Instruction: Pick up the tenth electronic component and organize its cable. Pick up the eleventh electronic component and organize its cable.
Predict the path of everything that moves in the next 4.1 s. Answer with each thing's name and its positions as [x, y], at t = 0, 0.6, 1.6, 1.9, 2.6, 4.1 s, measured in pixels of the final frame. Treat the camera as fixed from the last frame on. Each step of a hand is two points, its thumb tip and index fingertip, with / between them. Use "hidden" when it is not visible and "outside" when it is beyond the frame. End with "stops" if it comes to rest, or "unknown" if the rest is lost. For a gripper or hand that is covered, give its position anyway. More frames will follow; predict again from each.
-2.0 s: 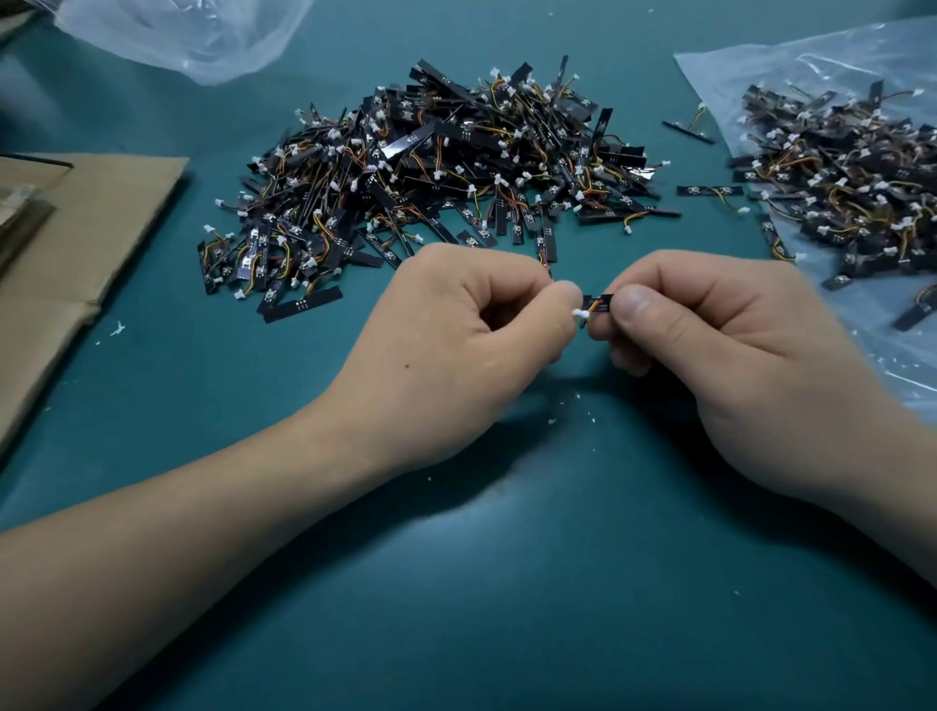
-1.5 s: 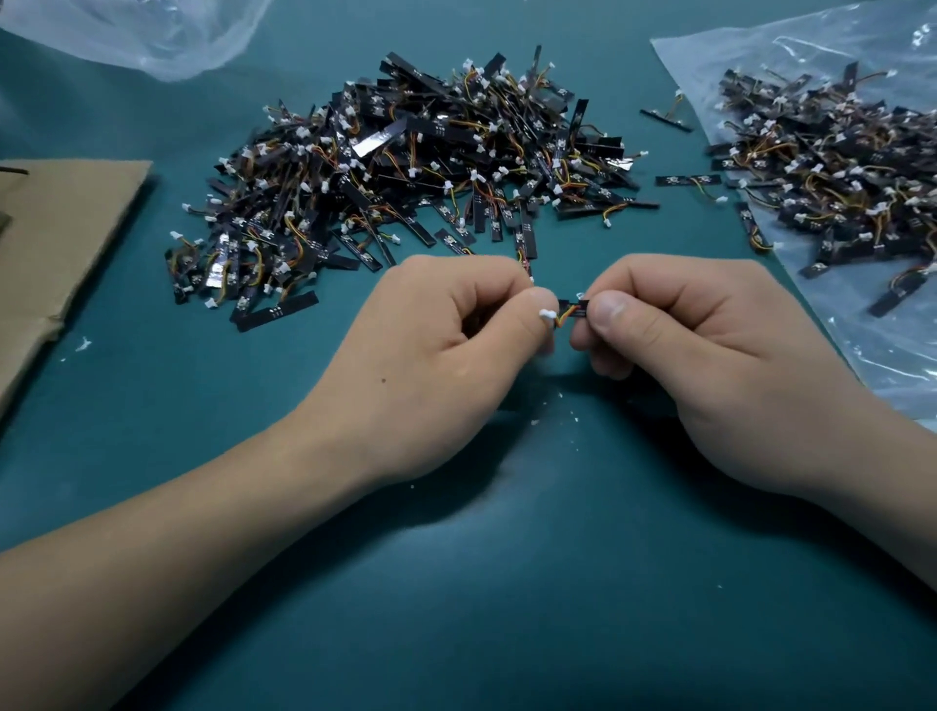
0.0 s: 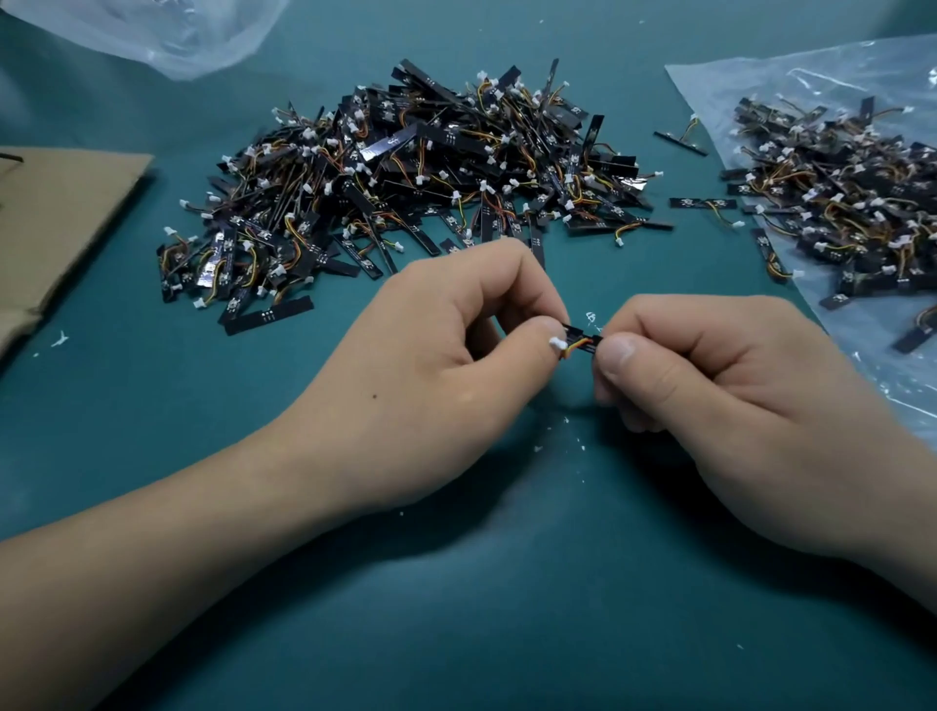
black circuit strip with wired white plug: hidden hidden hidden [557, 289] [569, 351] [579, 313]
left hand: [560, 329]/[558, 345] [557, 331]/[550, 355] [529, 308]/[569, 275] [536, 341]/[548, 294] [549, 325]/[567, 330] [558, 316]/[562, 341]
right hand: [597, 343]/[610, 404] [602, 348]/[632, 416] [685, 255]/[644, 209] [581, 372]/[549, 355] [600, 334]/[597, 340] [592, 318]/[604, 348]

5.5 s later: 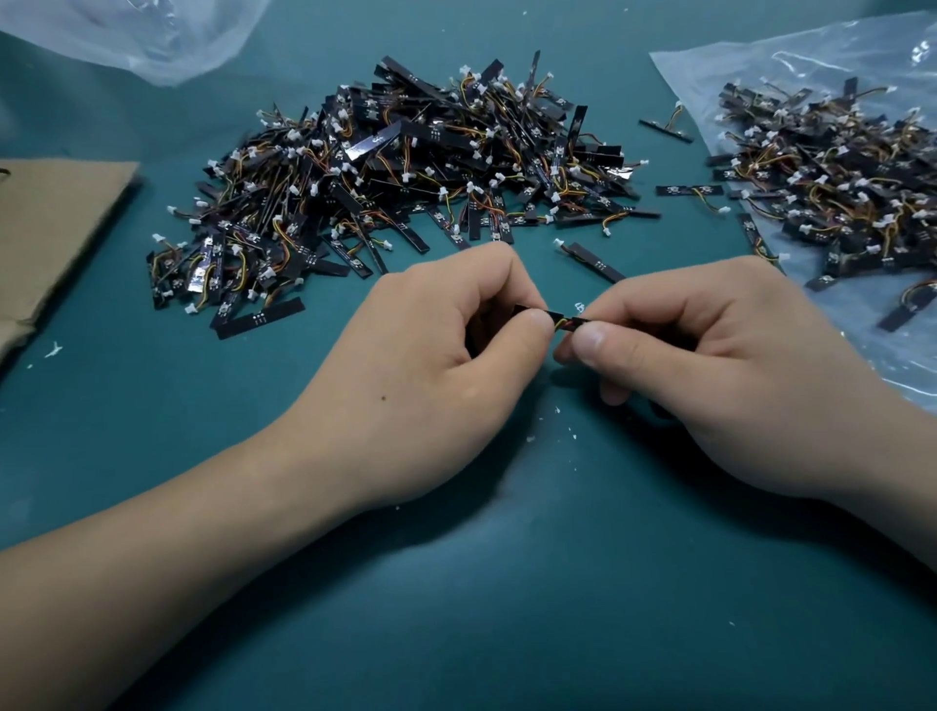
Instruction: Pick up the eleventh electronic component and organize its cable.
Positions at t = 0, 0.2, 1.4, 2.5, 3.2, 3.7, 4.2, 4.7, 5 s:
black circuit strip with wired white plug: [565, 321] [570, 323] [576, 352] hidden hidden hidden hidden hidden hidden
black circuit strip with wired white plug: [591, 261] [591, 261] [591, 261] [564, 330] [573, 317] [573, 322] [573, 326] [570, 327] [572, 312]
left hand: [542, 317]/[534, 347] [547, 319]/[541, 349] [548, 336]/[551, 363] [556, 332]/[547, 333] [549, 311]/[540, 322] [554, 314]/[545, 329] [560, 318]/[549, 327] [553, 321]/[548, 332] [551, 305]/[540, 322]
right hand: [579, 342]/[577, 379] [584, 342]/[584, 382] [597, 362]/[667, 405] [581, 330]/[577, 312] [581, 325]/[598, 284] [581, 328]/[606, 300] [579, 332]/[597, 308] [579, 335]/[595, 299] [578, 324]/[590, 310]

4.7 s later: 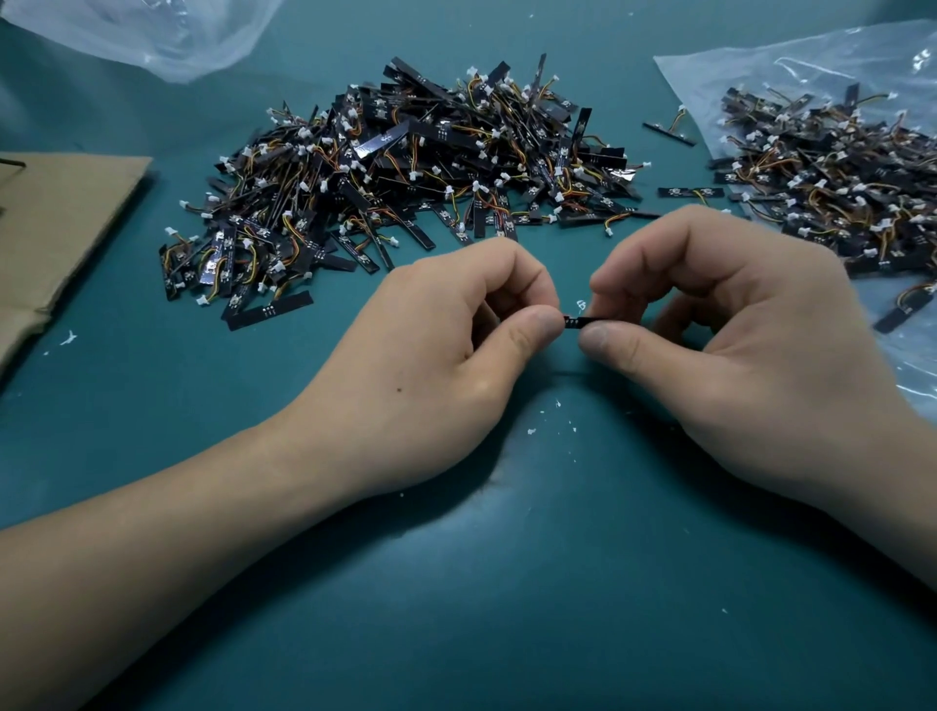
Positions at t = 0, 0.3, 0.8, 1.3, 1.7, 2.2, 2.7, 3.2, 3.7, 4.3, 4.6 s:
black circuit strip with wired white plug: hidden hidden [479, 287] [506, 345] [529, 393] [529, 380] [568, 317] [569, 308] [573, 304] [571, 309] [569, 316]
left hand: [557, 316]/[553, 327] [555, 300]/[545, 317] [511, 305]/[520, 245] [472, 330]/[539, 292] [469, 343]/[577, 254] [485, 325]/[559, 268] [545, 320]/[569, 306] [553, 307]/[552, 310] [559, 307]/[558, 310] [559, 308]/[554, 311] [557, 309]/[551, 315]
right hand: [582, 329]/[599, 294] [582, 319]/[594, 305] [689, 202]/[644, 174] [576, 327]/[557, 317] [547, 388]/[543, 365] [553, 378]/[533, 364] [577, 323]/[582, 286] [587, 310]/[591, 320] [590, 307]/[589, 320] [590, 310]/[593, 327] [587, 316]/[585, 327]

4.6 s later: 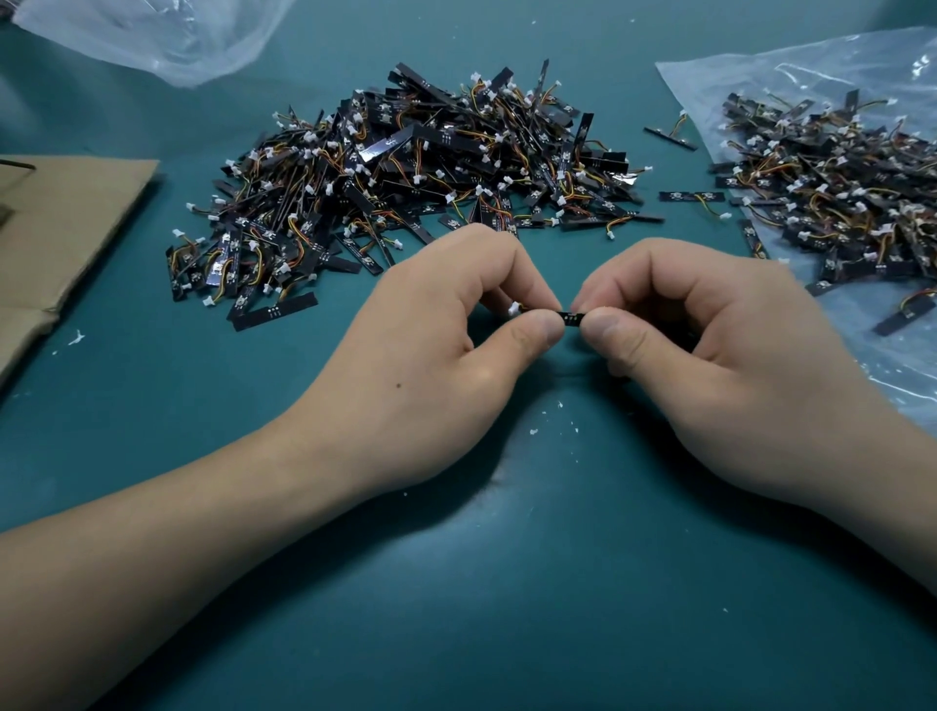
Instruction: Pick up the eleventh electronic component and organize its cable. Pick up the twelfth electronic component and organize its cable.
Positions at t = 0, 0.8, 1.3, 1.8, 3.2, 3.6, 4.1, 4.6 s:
black circuit strip with wired white plug: [571, 318] [572, 316] [577, 355] hidden hidden hidden hidden hidden
black circuit strip with wired white plug: hidden hidden hidden hidden [523, 322] [571, 327] [551, 341] [546, 345]
left hand: [559, 311]/[553, 317] [560, 320]/[551, 332] [559, 313]/[571, 316] [541, 340]/[501, 241] [561, 339]/[542, 308] [528, 326]/[565, 330] [502, 331]/[555, 311] [505, 322]/[561, 299]
right hand: [588, 318]/[587, 330] [586, 321]/[594, 334] [582, 342]/[666, 392] [594, 327]/[561, 332] [588, 319]/[571, 308] [572, 334]/[551, 308] [578, 326]/[573, 328] [561, 350]/[552, 367]

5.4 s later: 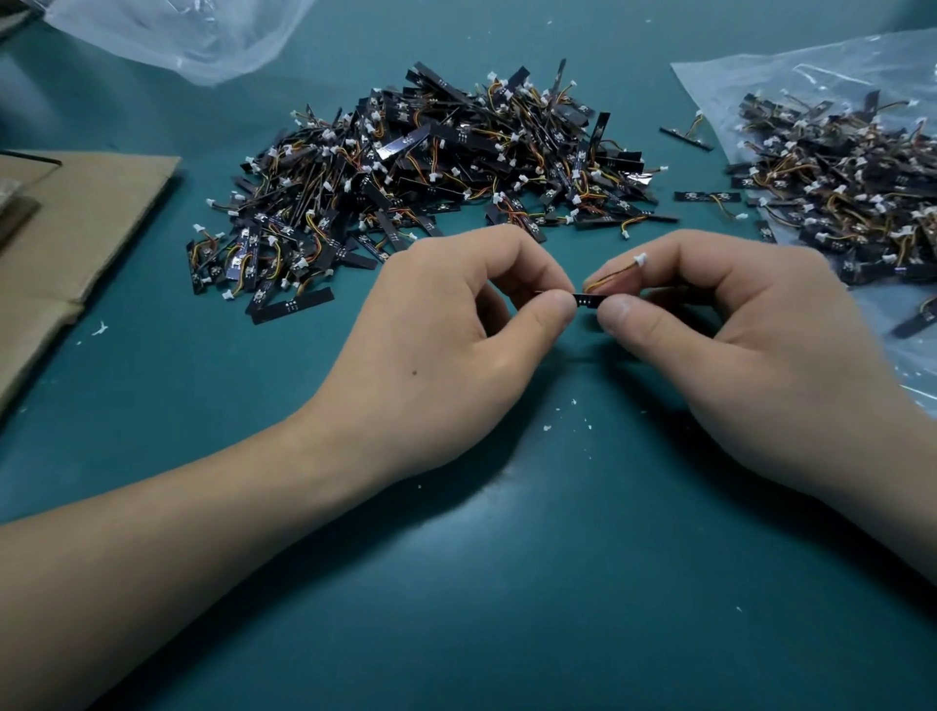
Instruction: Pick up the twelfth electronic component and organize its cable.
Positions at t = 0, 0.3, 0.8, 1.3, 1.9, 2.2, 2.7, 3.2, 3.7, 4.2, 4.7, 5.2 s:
black circuit strip with wired white plug: [587, 301] [585, 312] [580, 331] [580, 322] [578, 338] [583, 340] [580, 314] hidden hidden hidden hidden hidden
black circuit strip with wired white plug: hidden hidden hidden hidden hidden hidden hidden [591, 308] [575, 320] [582, 305] [586, 313] [585, 315]
left hand: [565, 299]/[561, 315] [569, 311]/[562, 314] [570, 322]/[557, 324] [566, 320]/[557, 326] [569, 334]/[550, 343] [568, 329]/[556, 334] [555, 299]/[556, 269] [559, 328]/[582, 322] [525, 303]/[558, 281] [563, 304]/[559, 311] [568, 310]/[560, 318] [564, 317]/[556, 325]
right hand: [606, 304]/[596, 306] [605, 316]/[596, 320] [587, 326]/[599, 337] [592, 325]/[601, 334] [594, 341]/[594, 351] [597, 340]/[598, 349] [595, 335]/[644, 385] [621, 297]/[610, 309] [587, 325]/[595, 335] [595, 306]/[605, 313] [603, 315]/[604, 317] [599, 320]/[601, 326]

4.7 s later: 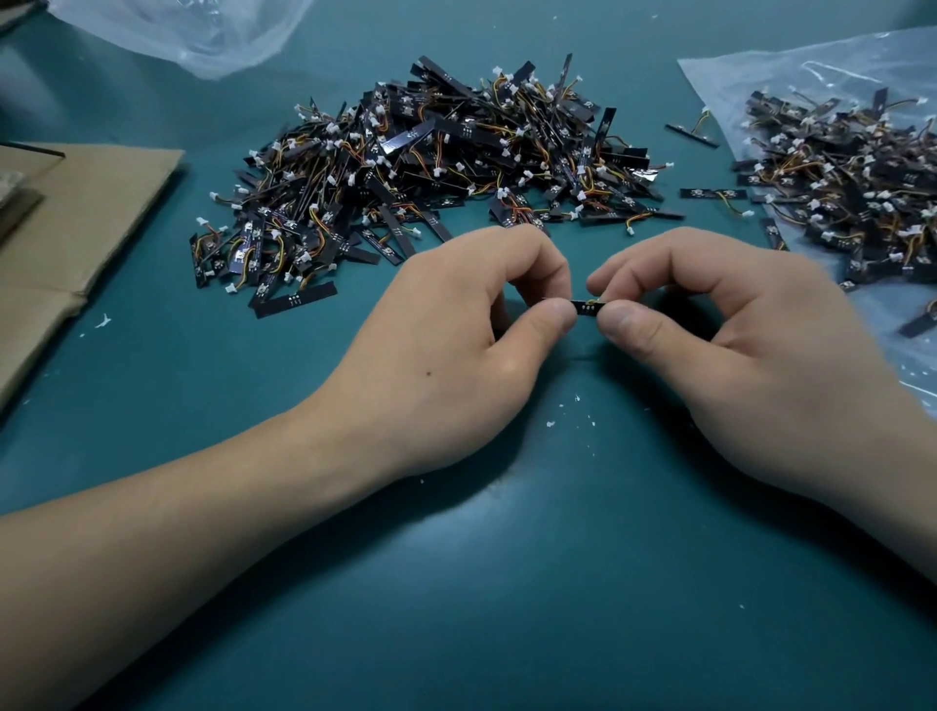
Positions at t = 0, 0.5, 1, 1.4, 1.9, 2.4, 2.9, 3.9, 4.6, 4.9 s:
black circuit strip with wired white plug: [587, 308] [586, 309] [585, 317] [590, 306] [589, 315] [582, 307] [583, 307] [594, 313] [597, 310] [728, 132]
left hand: [569, 305]/[562, 313] [565, 312]/[558, 320] [570, 312]/[560, 318] [575, 304]/[562, 305] [572, 311]/[563, 320] [565, 301]/[558, 308] [563, 302]/[561, 304] [592, 304]/[566, 322] [574, 299]/[559, 314] [556, 273]/[558, 231]
right hand: [605, 310]/[605, 312] [601, 315]/[602, 321] [602, 317]/[601, 321] [607, 308]/[600, 312] [605, 316]/[603, 321] [598, 313]/[590, 304] [590, 322]/[594, 318] [596, 320]/[606, 325] [615, 319]/[645, 361] [700, 215]/[668, 264]

